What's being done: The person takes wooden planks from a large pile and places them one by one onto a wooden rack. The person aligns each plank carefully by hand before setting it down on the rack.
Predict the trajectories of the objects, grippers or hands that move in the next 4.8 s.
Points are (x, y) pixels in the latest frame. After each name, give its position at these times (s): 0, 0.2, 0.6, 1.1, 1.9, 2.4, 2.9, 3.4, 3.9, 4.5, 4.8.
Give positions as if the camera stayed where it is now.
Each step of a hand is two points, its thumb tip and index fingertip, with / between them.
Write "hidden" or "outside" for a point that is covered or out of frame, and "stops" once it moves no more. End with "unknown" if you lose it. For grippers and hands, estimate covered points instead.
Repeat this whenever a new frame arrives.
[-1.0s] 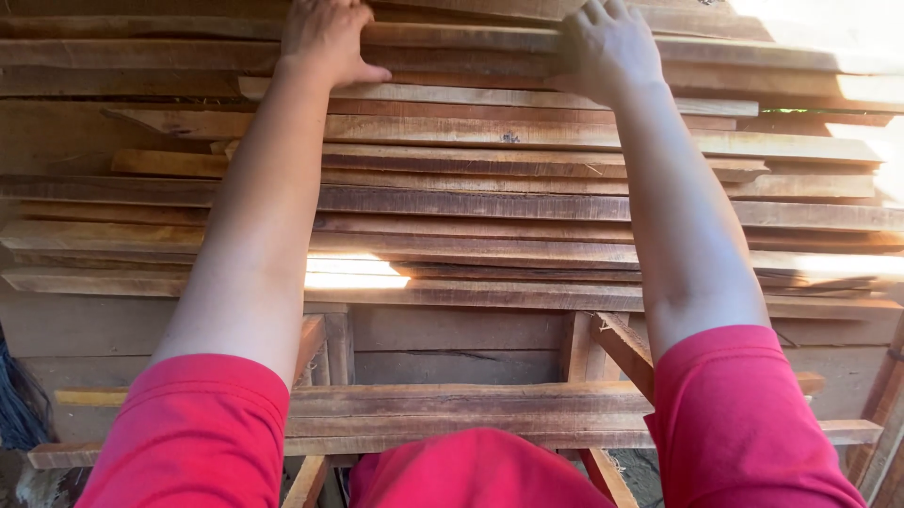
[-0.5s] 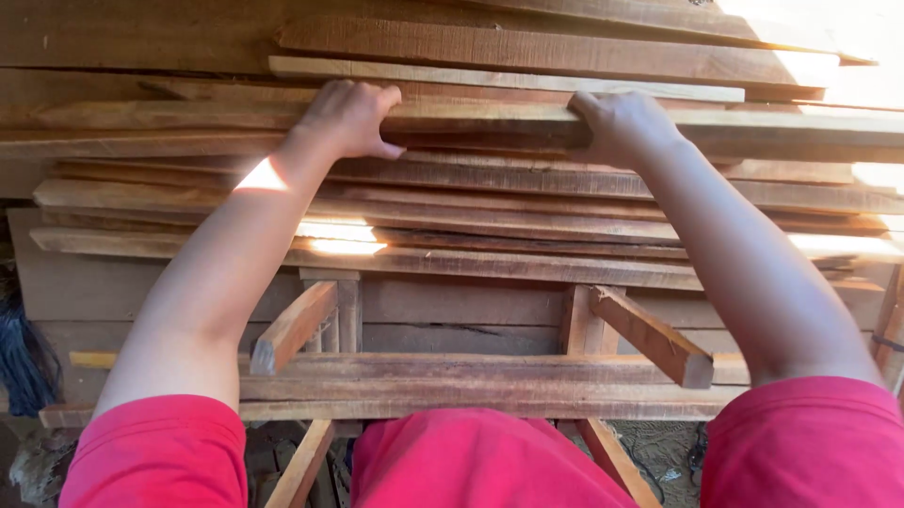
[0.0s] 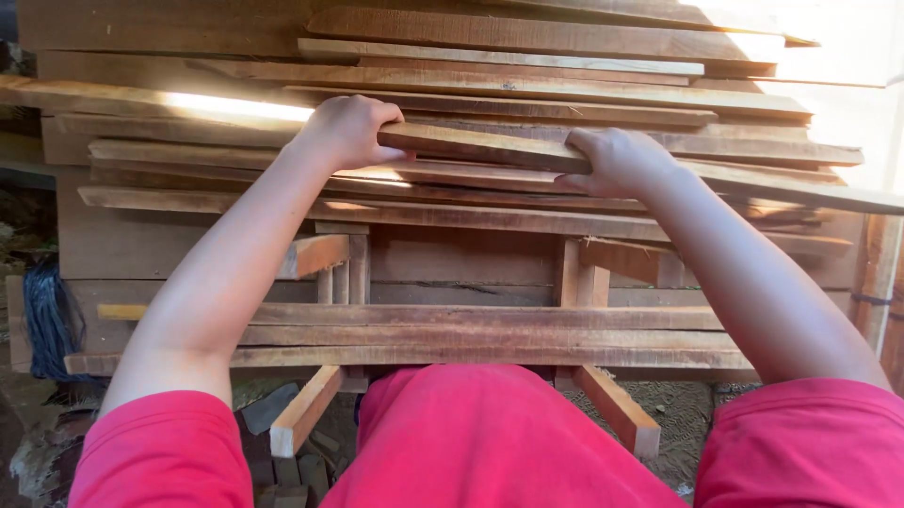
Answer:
long light-brown wooden plank: (480, 147) (480, 174) (468, 284) (464, 270) (453, 257) (446, 282) (447, 294) (443, 296) (438, 361) stops
left hand: (402, 159)/(394, 133) (407, 193)/(381, 170) (385, 309)/(373, 268) (400, 290)/(394, 258) (412, 269)/(409, 253) (419, 276)/(411, 274) (425, 299)/(408, 285) (424, 308)/(421, 283) (411, 373)/(411, 346) stops
right hand: (563, 186)/(573, 150) (569, 199)/(593, 174) (565, 315)/(581, 267) (548, 290)/(552, 256) (499, 275)/(509, 251) (468, 279)/(471, 274) (461, 300)/(479, 288) (465, 315)/(469, 289) (457, 380)/(459, 353) (479, 374)/(476, 352) (472, 382)/(474, 355)

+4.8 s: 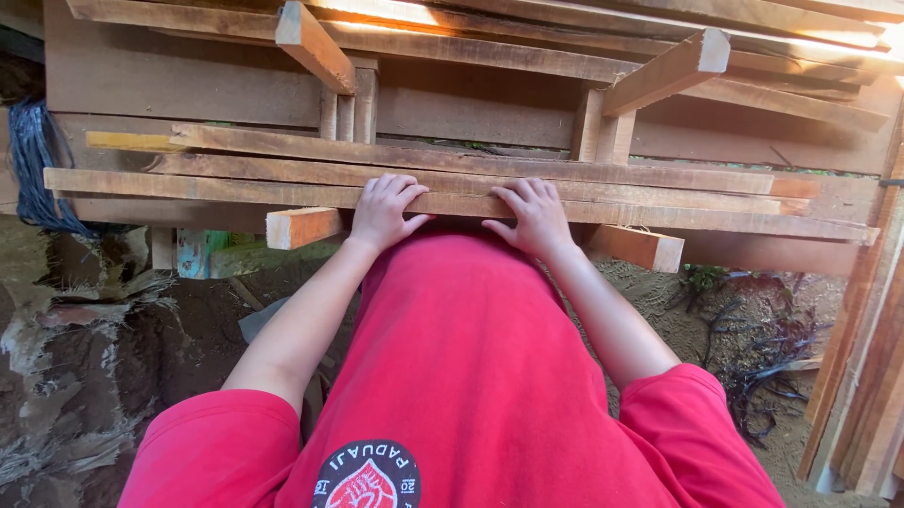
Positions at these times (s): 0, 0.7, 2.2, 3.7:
left hand: (426, 218)/(425, 191) (425, 214)/(421, 192) (445, 214)/(438, 198) (456, 210)/(454, 183)

